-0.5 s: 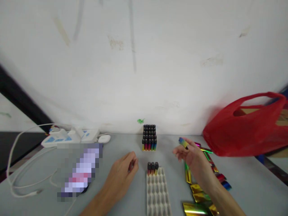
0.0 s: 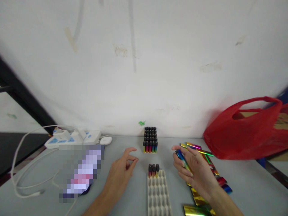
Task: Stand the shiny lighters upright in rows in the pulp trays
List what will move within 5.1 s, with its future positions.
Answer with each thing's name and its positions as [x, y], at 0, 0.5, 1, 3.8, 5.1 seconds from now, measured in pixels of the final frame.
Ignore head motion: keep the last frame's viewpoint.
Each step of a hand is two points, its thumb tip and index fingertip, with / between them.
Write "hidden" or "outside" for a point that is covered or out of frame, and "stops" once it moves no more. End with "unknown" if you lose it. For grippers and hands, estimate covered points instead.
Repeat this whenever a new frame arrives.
blue and gold shiny lighter: [184, 160] [182, 163] [182, 163] [179, 165] [177, 161]
left hand: [136, 160]/[137, 151] [135, 157]/[136, 167] [137, 161]/[135, 170] unknown
right hand: [184, 147]/[173, 150] [181, 148]/[172, 152] [180, 148]/[172, 153] [176, 151]/[166, 160] [174, 150]/[171, 156]

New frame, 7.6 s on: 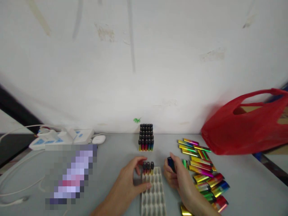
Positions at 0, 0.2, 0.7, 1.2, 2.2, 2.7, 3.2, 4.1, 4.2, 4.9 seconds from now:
blue and gold shiny lighter: [171, 164] [171, 166] [171, 165] [170, 165] [168, 165] [159, 166] [157, 166] stops
green and gold shiny lighter: [185, 166] [185, 166] [185, 166] [185, 166] [185, 166] [185, 166] [185, 166] [185, 166] [184, 170] [174, 146]
left hand: [148, 186]/[147, 160] [150, 186]/[148, 161] [149, 185]/[147, 161] [149, 185]/[147, 162] [149, 186]/[148, 162] [149, 185]/[148, 163] [149, 185]/[148, 163] [146, 181]/[145, 158] [146, 180]/[145, 158] [145, 183]/[148, 160]

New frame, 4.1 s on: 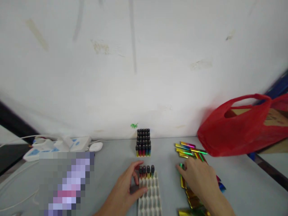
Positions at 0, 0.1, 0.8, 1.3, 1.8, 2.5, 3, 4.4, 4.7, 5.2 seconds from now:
green and gold shiny lighter: [183, 176] [179, 175] [169, 154] [169, 166] [166, 172] [165, 174] [167, 174] [166, 175] [166, 175] [166, 173]
left hand: [144, 186]/[143, 163] [144, 186]/[143, 163] [144, 189]/[146, 165] [146, 186]/[147, 164] [146, 187]/[148, 165] [144, 184]/[149, 167] [143, 183]/[148, 167] [146, 188]/[148, 170] stops
right hand: [181, 163]/[187, 171] [178, 163]/[184, 172] [167, 156]/[172, 159] [166, 160]/[173, 173] [168, 158]/[170, 181] [165, 158]/[168, 180] [164, 162]/[170, 181] [162, 161]/[163, 183] [162, 161]/[165, 182] [166, 159]/[159, 170]

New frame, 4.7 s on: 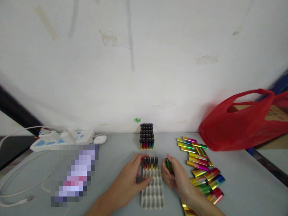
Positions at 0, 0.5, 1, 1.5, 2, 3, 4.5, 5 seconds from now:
green and gold shiny lighter: [169, 166] [169, 164] [162, 160] [159, 161] stops
green and gold shiny lighter: [192, 154] [192, 154] [192, 154] [192, 154] [181, 154] [167, 154] [172, 157] [173, 162]
right hand: [165, 153]/[167, 173] [169, 151]/[162, 162] [162, 156]/[160, 155] [162, 161]/[159, 155] [176, 152]/[176, 147] [172, 157]/[167, 156] [172, 147]/[165, 160] [167, 153]/[176, 171]

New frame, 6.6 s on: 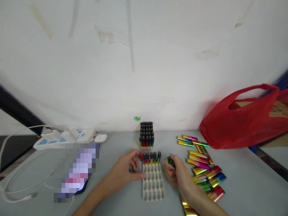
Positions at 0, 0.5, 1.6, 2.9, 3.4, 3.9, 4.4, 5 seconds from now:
green and gold shiny lighter: [171, 161] [170, 161] [150, 173] [148, 169] stops
green and gold shiny lighter: [186, 143] [186, 143] [186, 143] [186, 143] [186, 143] [177, 141] [170, 149] [172, 149]
left hand: [146, 177]/[144, 159] [146, 177]/[143, 160] [151, 185]/[148, 161] [149, 185]/[149, 161] [148, 185]/[148, 160] [149, 184]/[148, 160] [149, 184]/[148, 160] [141, 165]/[141, 154]
right hand: [166, 153]/[172, 168] [168, 148]/[167, 165] [152, 183]/[149, 174] [154, 173]/[147, 162] [179, 148]/[180, 140] [176, 153]/[173, 145] [178, 153]/[171, 147] [176, 152]/[171, 144]

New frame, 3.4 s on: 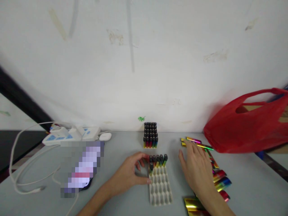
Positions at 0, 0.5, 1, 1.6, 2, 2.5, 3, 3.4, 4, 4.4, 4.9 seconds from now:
green and gold shiny lighter: [185, 145] [182, 143] [175, 150] [177, 150] [177, 148] [177, 149] [176, 145] [178, 144] [182, 152] [185, 153] [179, 159]
left hand: [152, 184]/[152, 160] [152, 184]/[152, 160] [152, 184]/[152, 160] [145, 165]/[145, 154] [147, 163]/[144, 152] [148, 163]/[145, 151] [147, 160]/[144, 150] [146, 156]/[141, 147] [146, 160]/[140, 144] [145, 154]/[141, 146] [143, 151]/[132, 168]
right hand: [183, 150]/[184, 142] [179, 154]/[177, 146] [182, 155]/[175, 149] [180, 153]/[174, 145] [179, 152]/[175, 143] [179, 152]/[175, 145] [178, 145]/[178, 143] [184, 141]/[181, 141] [187, 141]/[181, 143] [187, 141]/[182, 147] [176, 147]/[178, 170]

